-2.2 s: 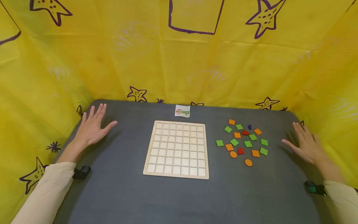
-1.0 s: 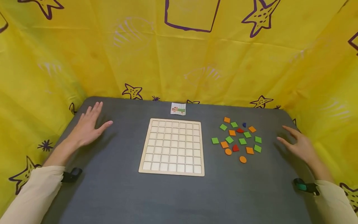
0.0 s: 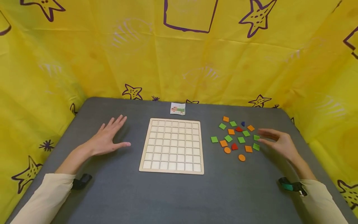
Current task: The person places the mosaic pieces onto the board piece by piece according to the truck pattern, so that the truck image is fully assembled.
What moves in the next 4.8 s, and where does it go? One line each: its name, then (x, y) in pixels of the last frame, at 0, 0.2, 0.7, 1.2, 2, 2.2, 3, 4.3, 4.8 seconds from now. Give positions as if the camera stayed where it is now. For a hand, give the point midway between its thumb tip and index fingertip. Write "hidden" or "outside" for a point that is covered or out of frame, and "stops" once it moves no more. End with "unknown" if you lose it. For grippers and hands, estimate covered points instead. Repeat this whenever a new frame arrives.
green square tile: (214, 139) (214, 139) (214, 139) (214, 139) (214, 139) (214, 139) (213, 140) (199, 141) (197, 142)
left hand: (124, 130) (131, 139) (144, 152) (145, 160) (147, 157) (147, 156) unknown
right hand: (258, 136) (251, 136) (237, 136) (228, 138) (214, 138) (212, 139) (211, 140) (197, 141) (194, 143)

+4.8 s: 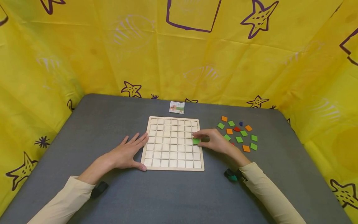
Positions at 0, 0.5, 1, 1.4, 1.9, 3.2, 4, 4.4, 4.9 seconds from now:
green square tile: (227, 138) (227, 138) (227, 138) (227, 138) (227, 138) (224, 135) (215, 139) (210, 142) (200, 147)
right hand: (193, 142) (198, 139) (210, 136) (220, 135) (225, 136) (222, 136) (213, 139) (207, 142) (198, 148)

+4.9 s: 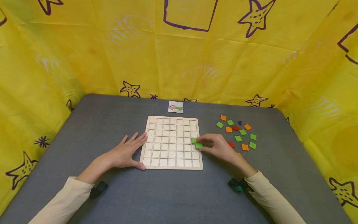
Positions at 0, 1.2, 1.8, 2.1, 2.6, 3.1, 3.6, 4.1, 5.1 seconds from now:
green square tile: (238, 138) (238, 138) (238, 138) (238, 138) (238, 138) (238, 138) (238, 138) (238, 139) (228, 136)
right hand: (196, 147) (192, 150) (197, 146) (205, 142) (219, 137) (231, 135) (238, 137) (237, 138) (228, 136)

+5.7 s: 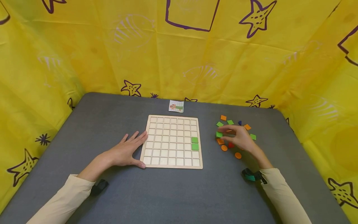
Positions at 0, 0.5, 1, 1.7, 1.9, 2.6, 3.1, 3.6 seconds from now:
green square tile: (219, 134) (211, 136) (201, 137) (190, 138) (189, 139) stops
right hand: (219, 135) (209, 137) (201, 138) (188, 139) (187, 140) (184, 142) (184, 142) (192, 134)

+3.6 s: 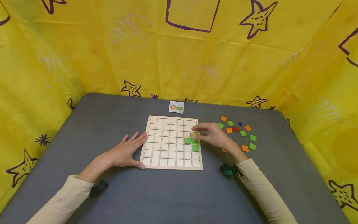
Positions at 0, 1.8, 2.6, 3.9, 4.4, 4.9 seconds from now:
green square tile: (220, 125) (219, 127) (208, 132) (189, 148) stops
right hand: (192, 135) (218, 126) (206, 132) (186, 149) (185, 150) (193, 145)

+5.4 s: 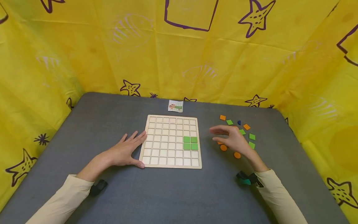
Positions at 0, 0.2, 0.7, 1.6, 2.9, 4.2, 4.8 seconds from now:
green square tile: (252, 145) (252, 145) (251, 145) (251, 145) (240, 139) (207, 135) (191, 135)
right hand: (211, 136) (217, 136) (230, 136) (251, 143) (239, 139) (206, 136) (188, 136)

